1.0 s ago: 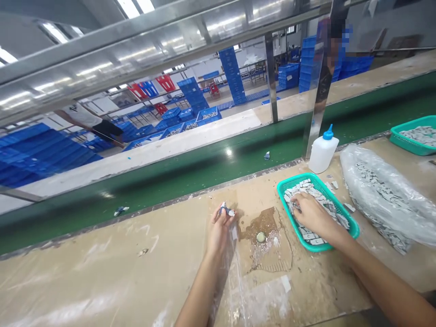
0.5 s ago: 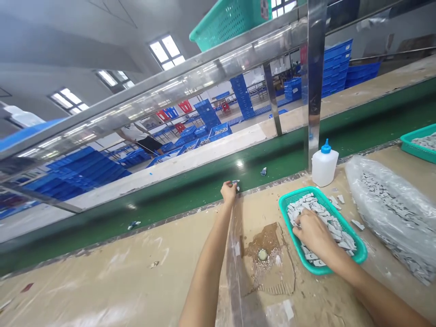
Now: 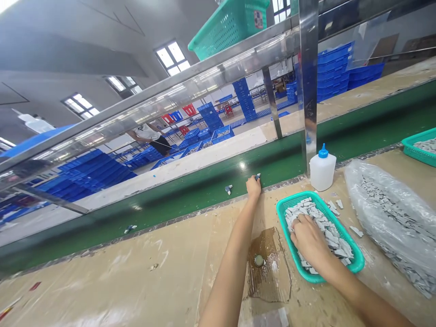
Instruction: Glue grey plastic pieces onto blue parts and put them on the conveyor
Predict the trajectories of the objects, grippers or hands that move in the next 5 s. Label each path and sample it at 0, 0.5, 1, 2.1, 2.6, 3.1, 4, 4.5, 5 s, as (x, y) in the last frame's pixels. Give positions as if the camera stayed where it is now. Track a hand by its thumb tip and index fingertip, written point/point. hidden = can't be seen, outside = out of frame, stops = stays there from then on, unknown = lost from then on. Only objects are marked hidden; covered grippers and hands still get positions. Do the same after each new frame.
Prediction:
blue plastic part: (258, 177) (252, 200) (217, 258) (212, 253) (212, 250) (217, 247) (216, 249) (214, 250) (235, 254)
small grey plastic piece: hidden (290, 216) (276, 227) (205, 264) (187, 293) (190, 302) (178, 291) (197, 274) (185, 263)
left hand: (261, 176)/(258, 175) (251, 197)/(247, 192) (238, 239)/(238, 231) (236, 247)/(239, 238) (233, 236)/(235, 227) (227, 236)/(233, 227) (235, 235)/(236, 233) (235, 239)/(239, 235) (251, 259)/(250, 249)
right hand: (297, 229)/(293, 231) (294, 217)/(290, 217) (286, 217)/(288, 210) (256, 245)/(263, 242) (258, 262)/(255, 258) (263, 264)/(260, 263) (261, 262)/(244, 260) (259, 262)/(248, 262) (261, 252)/(243, 248)

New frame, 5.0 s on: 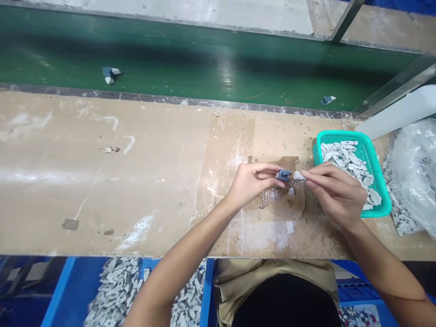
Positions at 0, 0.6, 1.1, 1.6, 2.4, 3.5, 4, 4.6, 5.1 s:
blue plastic part: (283, 175) (287, 182) (277, 183) (256, 168) (234, 101) (202, 90) stops
blue plastic part: (328, 100) (328, 100) (328, 100) (328, 100) (328, 100) (367, 174) (341, 196) (263, 158) (252, 153)
small grey plastic piece: (298, 176) (289, 178) (276, 177) (259, 159) (238, 100) (206, 88) stops
small grey plastic piece: hidden hidden hidden hidden hidden (337, 164) (324, 172) (299, 175) (279, 181)
left hand: (284, 183)/(285, 173) (290, 190)/(290, 176) (297, 195)/(288, 178) (283, 178)/(274, 154) (256, 98)/(245, 92) (337, 173)/(318, 158) (320, 182)/(309, 169) (274, 157)/(262, 142) (265, 145)/(257, 131)
right hand: (306, 181)/(304, 172) (304, 183)/(292, 178) (304, 183)/(286, 184) (335, 162)/(324, 146) (323, 164)/(319, 162) (349, 162)/(333, 163) (330, 183)/(311, 165) (302, 182)/(293, 173) (286, 187)/(280, 183)

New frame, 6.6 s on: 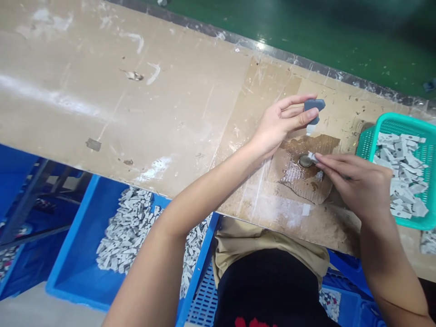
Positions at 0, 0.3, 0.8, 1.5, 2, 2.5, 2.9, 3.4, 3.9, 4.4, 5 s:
blue plastic part: (313, 109) (310, 113) (322, 149) (325, 158) (327, 159) (316, 156) (322, 166) (299, 146) (264, 46) (243, 31) (243, 31)
blue plastic part: (429, 85) (429, 85) (429, 85) (429, 85) (429, 85) (429, 85) (429, 85) (429, 85) (429, 85) outside outside
small grey plastic piece: (313, 157) (312, 156) (355, 148) (340, 153) (338, 155) (324, 151) (344, 158) (316, 138) (276, 37) (260, 28) (239, 18)
small grey plastic piece: hidden hidden hidden hidden hidden hidden hidden hidden hidden (373, 148) (410, 144)
left hand: (321, 110)/(318, 100) (323, 113)/(317, 104) (337, 157)/(333, 143) (344, 166)/(338, 151) (346, 165)/(339, 154) (331, 163)/(330, 151) (349, 174)/(337, 165) (347, 138)/(327, 138) (293, 18)/(281, 24) (309, 47)/(307, 40) (354, 132)/(337, 105)
right hand: (322, 164)/(316, 155) (321, 166)/(313, 155) (364, 157)/(379, 144) (361, 161)/(361, 149) (356, 163)/(355, 152) (346, 165)/(330, 149) (377, 187)/(355, 142) (400, 146)/(382, 124) (360, 156)/(352, 148) (368, 157)/(375, 144) (417, 146)/(395, 132)

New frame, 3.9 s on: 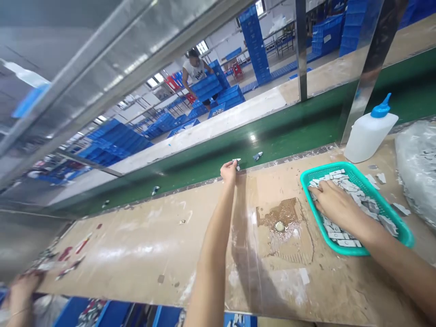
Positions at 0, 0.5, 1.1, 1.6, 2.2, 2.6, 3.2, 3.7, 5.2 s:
blue plastic part: (236, 164) (224, 165) stops
blue plastic part: (258, 155) (250, 156) (264, 204) (263, 218) (247, 204) (251, 201) (255, 200) (248, 199) (280, 215)
small grey plastic piece: (238, 160) (229, 162) (219, 165) stops
small grey plastic piece: hidden (310, 191) (314, 183) (295, 203) (292, 214) (292, 214) (291, 215) (291, 213) (297, 208)
left hand: (235, 160)/(233, 162) (251, 158)/(249, 156) (271, 203)/(264, 188) (274, 222)/(273, 210) (253, 204)/(255, 193) (254, 202)/(255, 194) (256, 204)/(257, 193) (250, 200)/(252, 195) (275, 223)/(274, 216)
right hand: (317, 197)/(310, 193) (316, 199)/(310, 189) (316, 187)/(304, 183) (285, 212)/(282, 208) (280, 225)/(274, 218) (280, 229)/(275, 225) (279, 228)/(272, 225) (280, 225)/(271, 221) (286, 218)/(272, 214)

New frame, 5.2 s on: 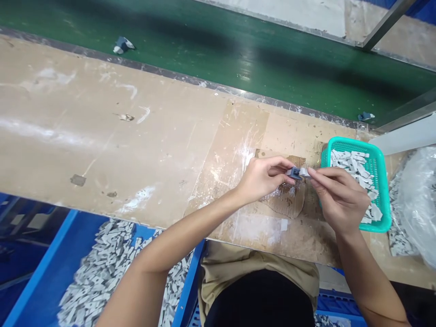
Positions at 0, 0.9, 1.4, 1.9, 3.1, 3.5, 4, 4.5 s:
blue plastic part: (294, 173) (268, 179) (262, 166) (253, 148) (239, 81) stops
blue plastic part: (366, 116) (366, 116) (366, 116) (366, 116) (314, 105) (296, 150) (268, 136) (272, 135)
small grey plastic piece: (305, 173) (266, 174) (265, 158) (256, 146) (244, 81) stops
small grey plastic piece: hidden hidden hidden hidden (362, 159) (324, 169) (281, 179) (278, 179)
left hand: (292, 179)/(295, 172) (297, 187)/(291, 178) (293, 173)/(290, 166) (290, 151)/(282, 138) (315, 110)/(315, 97) (305, 157)/(292, 143) (272, 140)/(269, 123) (273, 139)/(273, 129)
right hand: (312, 180)/(308, 170) (305, 183)/(285, 180) (343, 169)/(334, 155) (324, 175)/(319, 169) (368, 162)/(355, 153) (327, 171)/(316, 163) (292, 184)/(282, 183) (288, 185)/(278, 183)

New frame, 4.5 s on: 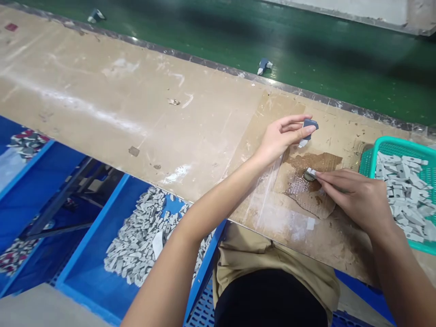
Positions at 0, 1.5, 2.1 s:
blue plastic part: (309, 127) (332, 152) (341, 167)
small grey plastic piece: (311, 173) (364, 159) (344, 163)
left hand: (316, 128)/(314, 119) (332, 162)/(328, 151) (345, 180)/(340, 165)
right hand: (322, 180)/(311, 176) (371, 169)/(373, 154) (355, 175)/(351, 161)

